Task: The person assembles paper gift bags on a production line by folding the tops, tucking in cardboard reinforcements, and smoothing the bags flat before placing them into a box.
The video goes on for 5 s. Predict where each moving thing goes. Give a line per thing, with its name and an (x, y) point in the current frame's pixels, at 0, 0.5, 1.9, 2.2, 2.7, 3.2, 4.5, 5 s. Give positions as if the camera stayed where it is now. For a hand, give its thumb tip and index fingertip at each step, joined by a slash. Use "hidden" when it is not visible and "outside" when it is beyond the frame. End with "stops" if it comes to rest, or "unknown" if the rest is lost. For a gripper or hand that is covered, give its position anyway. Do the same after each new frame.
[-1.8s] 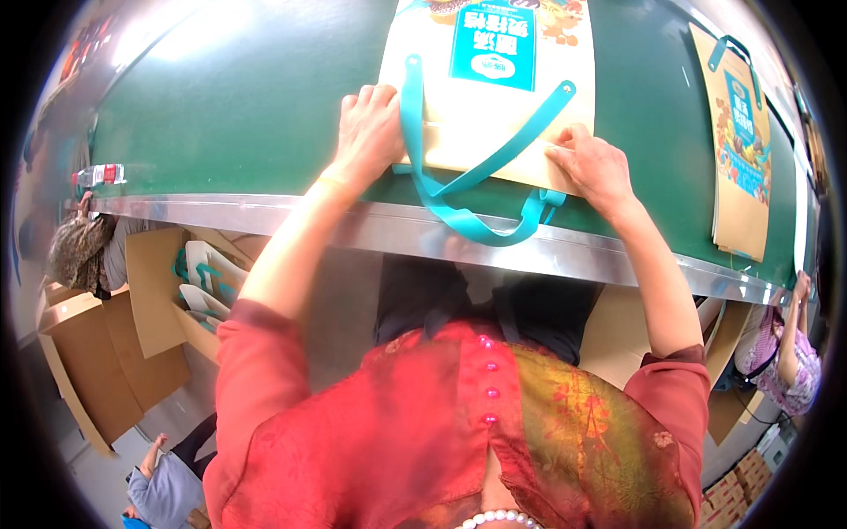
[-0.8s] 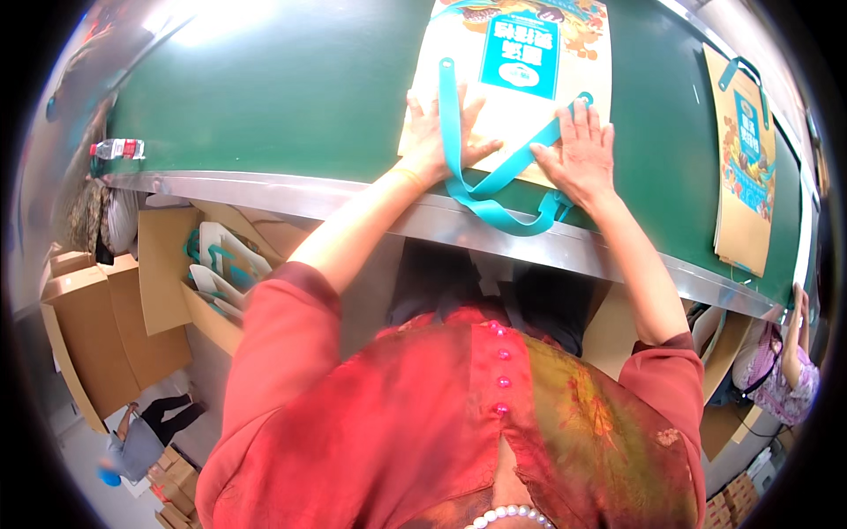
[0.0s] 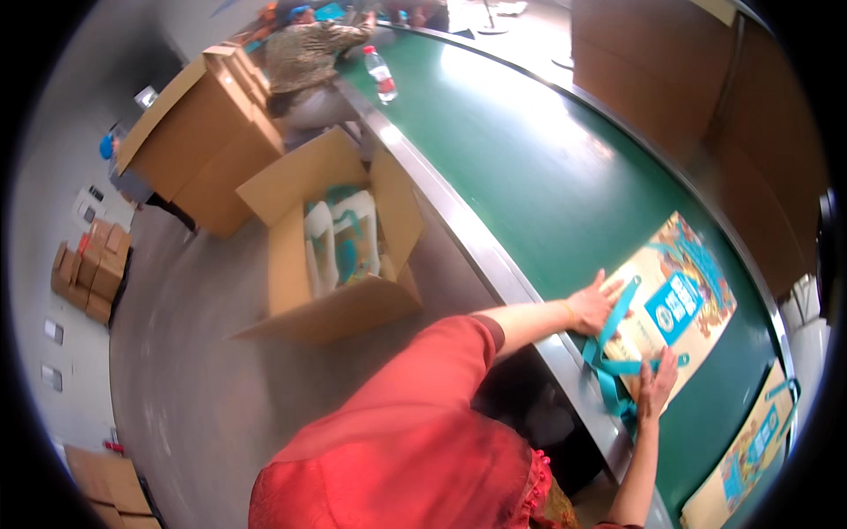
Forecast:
gold paper gift bag with teal handles: (666, 312) (663, 312) (641, 351) (649, 352) (612, 369) (627, 353) (669, 305) (665, 292)
left hand: (613, 337)/(627, 309) (593, 325)/(605, 304) (527, 358)/(538, 359) (526, 369)/(539, 369) (528, 330)/(560, 301) (578, 308)/(587, 303) (634, 329)/(643, 287) (635, 314)/(638, 286)
right hand: (640, 367)/(665, 348) (678, 386)/(694, 370) (734, 343)/(752, 322) (643, 453)/(656, 425) (635, 436)/(637, 419) (646, 420)/(647, 407) (632, 364)/(662, 345) (701, 335)/(715, 337)

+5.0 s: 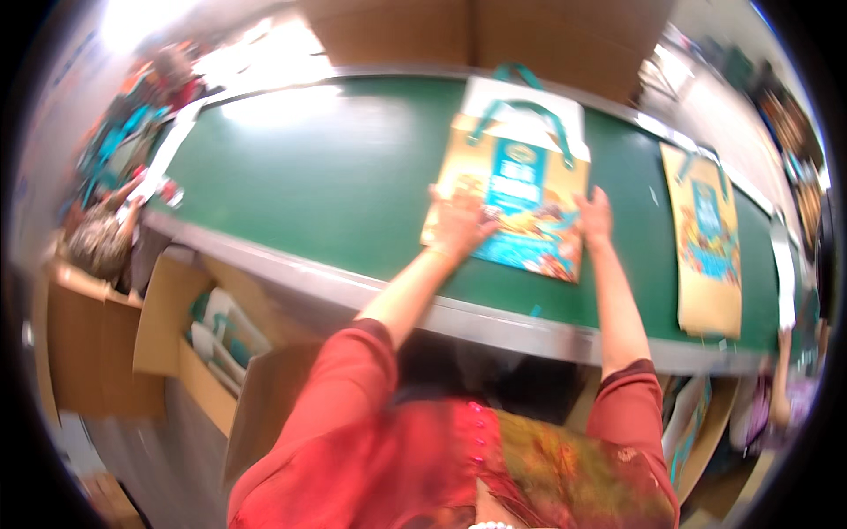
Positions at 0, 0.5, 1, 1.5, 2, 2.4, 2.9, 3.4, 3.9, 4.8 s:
gold paper gift bag with teal handles: (513, 188) (511, 192) (468, 193) (503, 97) (528, 89) (526, 175) (518, 202) (515, 224) (523, 220) (523, 217)
left hand: (496, 226)/(482, 200) (509, 252)/(497, 253) (420, 233)/(409, 212) (387, 62)/(411, 26) outside (428, 151)/(420, 145) (469, 247)/(470, 223) (456, 262)/(465, 260) (477, 256)/(472, 246) (485, 279)/(502, 273)
right hand: (577, 199)/(595, 191) (575, 196)/(581, 201) (570, 235)/(571, 249) (621, 164)/(617, 128) (627, 165)/(623, 155) (586, 189)/(583, 191) (582, 246)/(583, 242) (559, 294)/(565, 281) (557, 290)/(554, 289) (498, 303)/(506, 292)

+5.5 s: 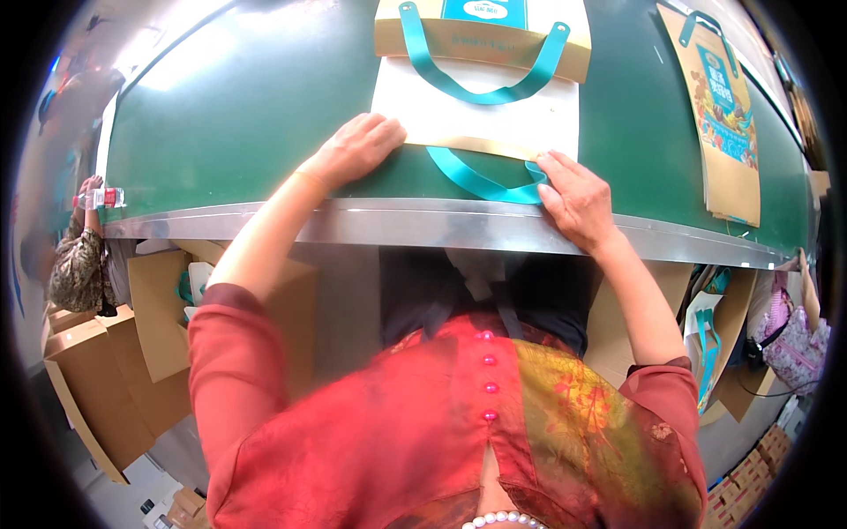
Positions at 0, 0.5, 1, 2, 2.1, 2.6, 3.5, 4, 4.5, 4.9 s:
gold paper gift bag with teal handles: (479, 56) (447, 90) (439, 93) (448, 67) (447, 68) (433, 52) (431, 50) (445, 56) (426, 50) (421, 37)
left hand: (389, 142)/(399, 132) (392, 197)/(396, 196) (369, 186)/(369, 182) (393, 132)/(386, 122) (396, 132)/(389, 123) (405, 128)/(395, 122) (413, 122)/(406, 117) (466, 152)/(446, 124) (480, 165)/(464, 110) (434, 137)/(415, 97)
right hand: (546, 183)/(543, 159) (570, 189)/(563, 178) (549, 181)/(539, 165) (534, 118)/(534, 114) (532, 118)/(536, 115) (484, 34)/(487, 49) (538, 115)/(530, 101) (526, 157)/(516, 119) (475, 151)/(465, 114) (488, 142)/(476, 108)

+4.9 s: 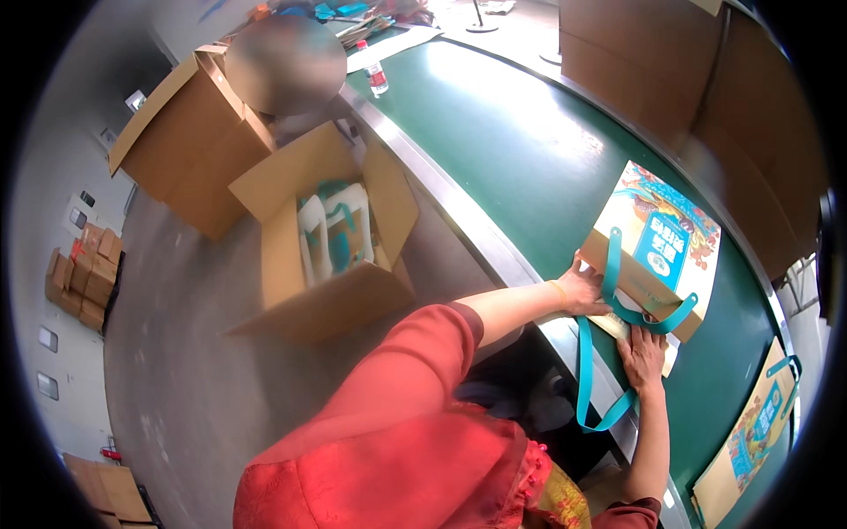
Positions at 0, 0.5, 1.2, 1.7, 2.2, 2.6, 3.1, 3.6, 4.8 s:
gold paper gift bag with teal handles: (651, 254) (650, 259) (646, 264) (652, 261) (651, 265) (676, 292) (640, 335) (651, 305) (651, 289)
left hand: (603, 313)/(614, 282) (588, 333)/(607, 290) (576, 280)/(578, 263) (582, 302)/(591, 287) (587, 227)/(601, 202) (657, 139)/(659, 122) (617, 238)/(642, 236) (577, 292)/(586, 285) (615, 275)/(626, 246)
right hand: (622, 345)/(634, 321) (622, 356)/(631, 335) (626, 341)/(647, 317) (614, 348)/(647, 322) (625, 337)/(643, 326) (652, 380)/(660, 372) (592, 443)/(605, 428) (678, 399)/(680, 397) (724, 263)/(731, 263)

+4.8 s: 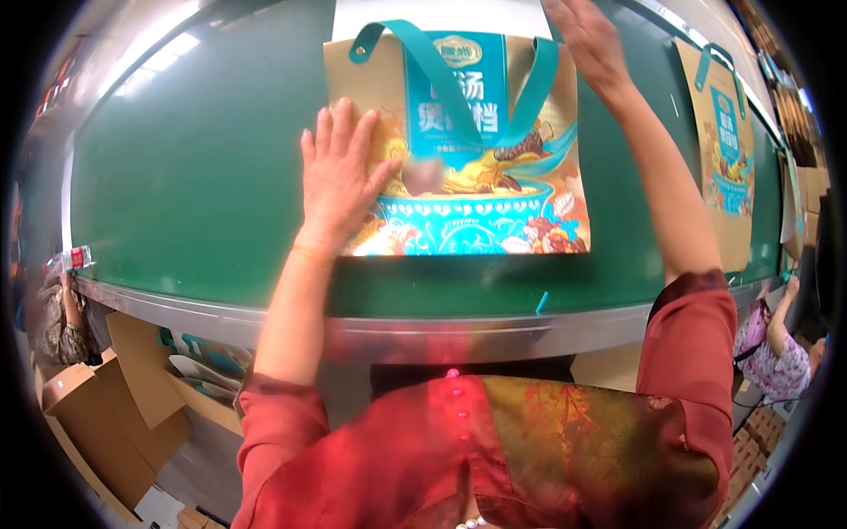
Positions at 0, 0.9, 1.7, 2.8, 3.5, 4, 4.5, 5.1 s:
gold paper gift bag with teal handles: (457, 132) (471, 127) (454, 140) (729, 365) (667, 377) (689, 401) stops
left hand: (391, 160)/(369, 113) (429, 159)/(392, 109) (442, 172)/(398, 115) (311, 120)/(314, 100) (329, 128)/(319, 108) (436, 262)/(425, 229) (458, 279)/(451, 252) (478, 277)/(471, 250)
right hand: (547, 8)/outside (513, 186)/(523, 139) (566, 48)/(542, 43) (713, 382)/(716, 371) (644, 382)/(645, 365) (701, 327)/(695, 322) (674, 248)/(685, 243) (751, 223)/(751, 232)

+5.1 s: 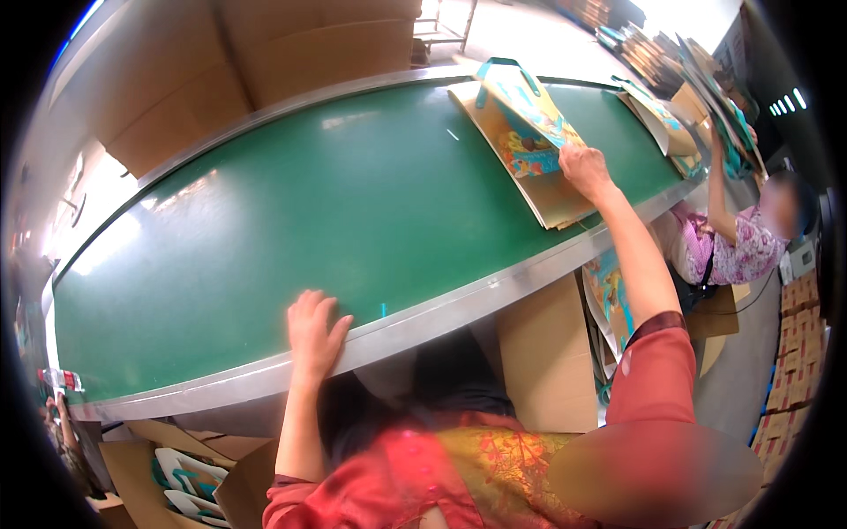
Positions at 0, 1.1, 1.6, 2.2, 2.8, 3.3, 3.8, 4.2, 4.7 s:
gold paper gift bag with teal handles: (532, 119) (365, 229) (380, 92) (310, 189) (349, 183) (354, 177) (360, 172) (355, 179) (328, 191)
left hand: (347, 320)/(331, 301) (260, 197)/(265, 195) (273, 129)/(292, 106) (224, 250)/(222, 238) (327, 289)/(310, 272) (340, 292)/(338, 296) (347, 281)/(343, 286) (333, 285)/(330, 290) (338, 283)/(334, 286)
right hand: (563, 155)/(569, 161) (404, 393)/(410, 374) (434, 238)/(430, 231) (415, 217)/(422, 204) (443, 206)/(441, 194) (415, 246)/(413, 218) (402, 256)/(403, 252) (393, 255)/(398, 260) (355, 269)/(367, 265)

